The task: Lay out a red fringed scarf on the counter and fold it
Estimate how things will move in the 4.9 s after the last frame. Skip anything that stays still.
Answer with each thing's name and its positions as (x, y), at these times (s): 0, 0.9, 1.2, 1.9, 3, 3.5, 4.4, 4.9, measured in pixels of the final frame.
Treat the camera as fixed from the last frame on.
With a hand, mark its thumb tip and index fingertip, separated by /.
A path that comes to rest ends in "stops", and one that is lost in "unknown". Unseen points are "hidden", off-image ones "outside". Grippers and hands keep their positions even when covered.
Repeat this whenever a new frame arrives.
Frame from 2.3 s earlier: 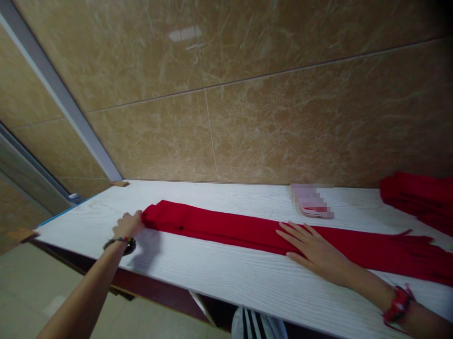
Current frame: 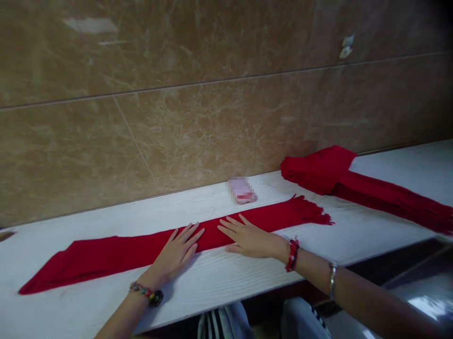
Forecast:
red fringed scarf: (198, 236) (198, 236) (206, 233) (211, 231) (210, 232) (209, 232) (212, 232) (207, 235)
left hand: (196, 245)/(204, 230) (202, 238)/(205, 223) (258, 227)/(258, 218) (259, 225)/(264, 224) (258, 226)/(260, 225) (254, 225)/(258, 228) (256, 229)/(266, 229) (255, 226)/(256, 214)
right hand: (222, 250)/(215, 228) (291, 212)/(283, 202) (291, 220)/(285, 220) (297, 215)/(290, 216) (294, 216)/(290, 217) (294, 213)/(292, 217) (300, 222)/(296, 225) (266, 219)/(263, 203)

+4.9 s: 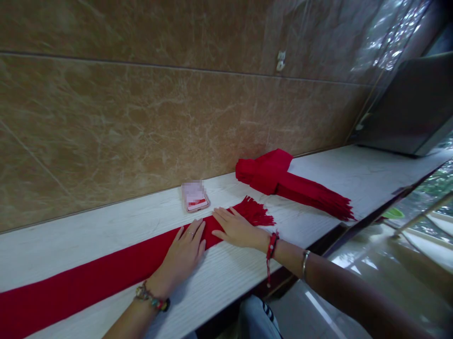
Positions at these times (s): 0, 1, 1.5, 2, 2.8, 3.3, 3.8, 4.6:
red fringed scarf: (147, 259) (147, 259) (147, 259) (130, 273) (87, 295) (85, 299) (79, 306) (78, 302)
left hand: (203, 240)/(206, 225) (167, 273)/(160, 245) outside/(3, 310) outside outside outside outside unknown
right hand: (214, 231)/(213, 212) (220, 231)/(221, 212) (93, 305)/(93, 276) (78, 315)/(81, 285) outside outside outside outside

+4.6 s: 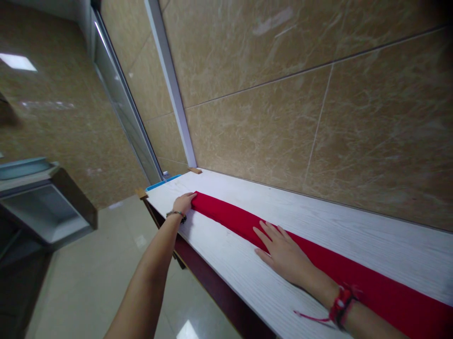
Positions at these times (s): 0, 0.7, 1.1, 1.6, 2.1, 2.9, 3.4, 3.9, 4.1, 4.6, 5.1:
red fringed scarf: (333, 271) (352, 279) (352, 279) (352, 279) (355, 281) (404, 298) (404, 298) (404, 298) (404, 298) (421, 301) outside
left hand: (190, 204)/(197, 195) (215, 211)/(213, 200) (233, 221)/(235, 209) (234, 230)/(238, 217) (241, 232)/(244, 226) (268, 253)/(277, 236) (304, 274)/(311, 256) (417, 310)/(412, 280) (402, 301)/(400, 273) outside unknown
right hand: (256, 249)/(254, 229) (258, 249)/(248, 233) (251, 240)/(245, 226) (261, 239)/(250, 231) (264, 238)/(254, 233) (331, 288)/(311, 259) outside/(415, 304) outside unknown

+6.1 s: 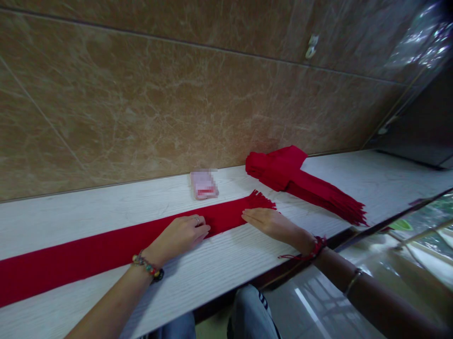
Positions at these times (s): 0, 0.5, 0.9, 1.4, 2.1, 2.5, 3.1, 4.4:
left hand: (206, 234)/(209, 233) (203, 230)/(206, 230) (206, 233)/(215, 230) (205, 237)/(215, 233) (208, 239)/(219, 229) (205, 234)/(210, 217) (203, 233)/(206, 217) unknown
right hand: (254, 221)/(242, 218) (254, 212)/(241, 212) (255, 217)/(246, 217) (256, 219)/(248, 217) (260, 218)/(253, 219) (220, 219)/(216, 204) (232, 210)/(227, 197) (265, 213)/(258, 217)

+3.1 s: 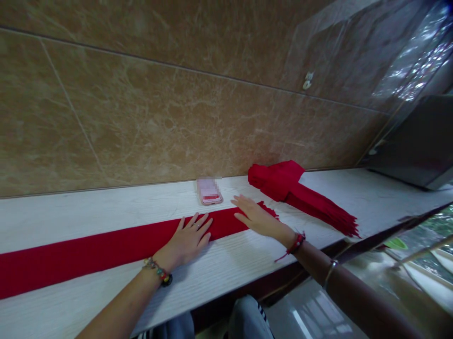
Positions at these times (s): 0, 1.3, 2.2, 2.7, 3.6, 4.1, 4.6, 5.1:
right hand: (237, 216)/(232, 203) (267, 219)/(260, 224) (224, 223)/(220, 211) (210, 225)/(204, 213) (79, 284)/(81, 257) outside outside outside

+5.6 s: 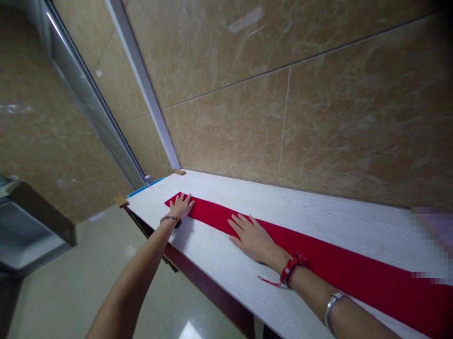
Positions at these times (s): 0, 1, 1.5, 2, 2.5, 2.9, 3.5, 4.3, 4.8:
red fringed scarf: (311, 254) (311, 254) (318, 248) (319, 232) (325, 242) (308, 235) (332, 251) (332, 246) (294, 218)
right hand: (230, 236)/(229, 221) outside outside outside unknown

